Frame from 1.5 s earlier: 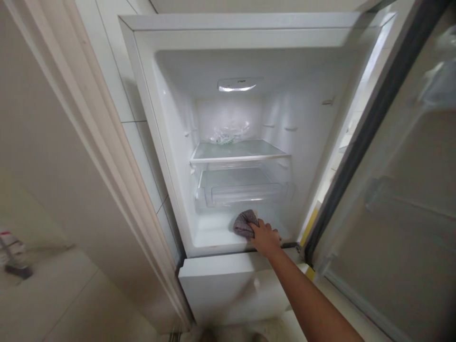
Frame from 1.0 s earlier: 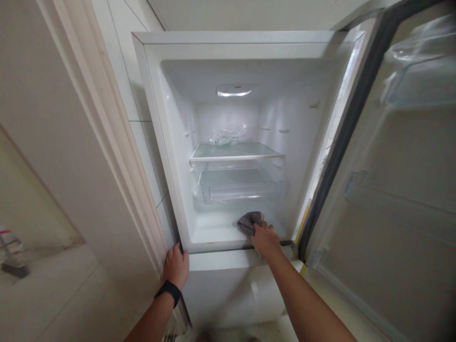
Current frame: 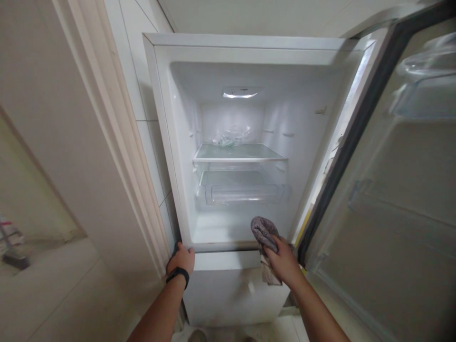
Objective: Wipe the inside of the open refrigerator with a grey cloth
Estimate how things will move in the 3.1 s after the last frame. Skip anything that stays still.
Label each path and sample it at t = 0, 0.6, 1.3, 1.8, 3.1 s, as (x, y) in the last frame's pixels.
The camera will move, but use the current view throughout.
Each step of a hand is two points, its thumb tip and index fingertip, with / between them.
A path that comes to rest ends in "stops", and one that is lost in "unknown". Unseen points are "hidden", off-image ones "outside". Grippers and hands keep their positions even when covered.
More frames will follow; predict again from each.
grey cloth: (266, 239) (256, 243) (268, 256) (273, 274) (243, 179)
right hand: (265, 243)/(264, 234) (256, 248)/(254, 239) (267, 259)/(266, 250) (271, 280)/(269, 271) (246, 192)/(245, 182)

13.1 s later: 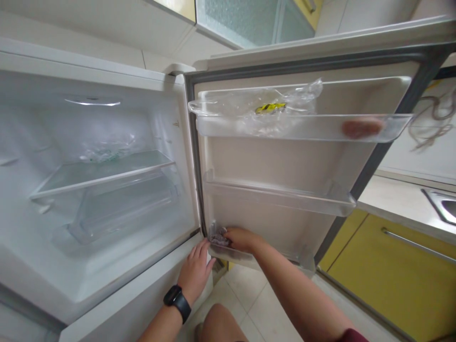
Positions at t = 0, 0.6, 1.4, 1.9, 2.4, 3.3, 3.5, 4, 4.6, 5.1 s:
grey cloth: (220, 238) (264, 250) (231, 216) (256, 211) (277, 223) (293, 201) (308, 194) (285, 182) (251, 179) (274, 186)
refrigerator door with clear shelves: (281, 173) (282, 175) (280, 176) (272, 172) (276, 170) (283, 175) (283, 175) (283, 175) (283, 178) (283, 181)
left hand: (213, 257)/(211, 242) (197, 276)/(198, 251) unknown
right hand: (228, 248)/(224, 244) (276, 256)/(270, 259) (250, 224)/(237, 214) (264, 223)/(262, 208) (282, 240)/(279, 223) (299, 221)/(298, 203) (313, 215)/(309, 196) (295, 179)/(291, 180) (252, 171)/(259, 178) (280, 179)/(282, 184)

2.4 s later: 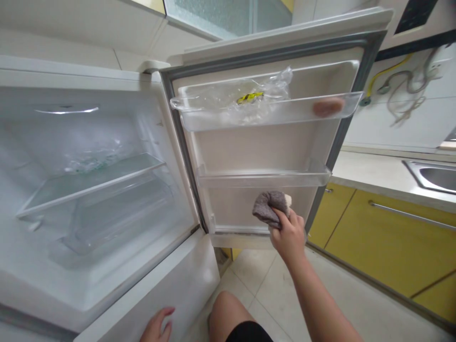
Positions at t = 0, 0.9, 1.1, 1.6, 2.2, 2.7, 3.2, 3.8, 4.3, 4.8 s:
grey cloth: (270, 207) (279, 184) (291, 175) (270, 167) (238, 168) (260, 172) (227, 172) (251, 85) (191, 97) (302, 91)
refrigerator door with clear shelves: (262, 157) (262, 158) (262, 158) (262, 158) (264, 162) (266, 165) (266, 164) (264, 168) stops
right hand: (276, 222)/(271, 207) (286, 201)/(283, 185) (297, 194)/(293, 176) (278, 162)/(276, 164) (238, 160)/(246, 166) (265, 164)/(268, 169) (234, 170)/(237, 166) (261, 101)/(270, 83) (200, 120)/(199, 102) (312, 124)/(324, 94)

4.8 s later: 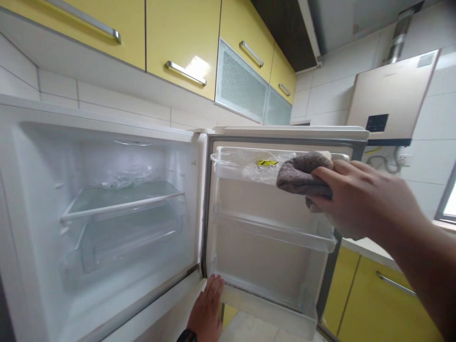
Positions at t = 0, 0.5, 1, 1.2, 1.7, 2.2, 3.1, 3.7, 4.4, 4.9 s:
grey cloth: (304, 176) (250, 184) (348, 199) (392, 190) (362, 212) (365, 178) (349, 206) (335, 257) (334, 297) (336, 300)
refrigerator door with clear shelves: (274, 219) (274, 219) (274, 219) (274, 219) (276, 217) (280, 216) (275, 213) (262, 210) (257, 208) (261, 213)
left hand: (209, 319)/(223, 283) (210, 320)/(223, 283) (209, 321)/(222, 284) (208, 318)/(222, 284) (208, 317)/(220, 284) (210, 313)/(220, 284) (215, 307)/(224, 283) (217, 307)/(224, 283) (213, 307)/(218, 285) (214, 305)/(219, 285)
right hand: (310, 196)/(317, 181) (262, 200)/(261, 189) (346, 216)/(353, 205) (393, 194)/(394, 185) (365, 215)/(363, 213) (363, 186)/(360, 182) (344, 215)/(343, 204) (331, 263)/(329, 251) (327, 309)/(330, 291) (327, 304)/(330, 292)

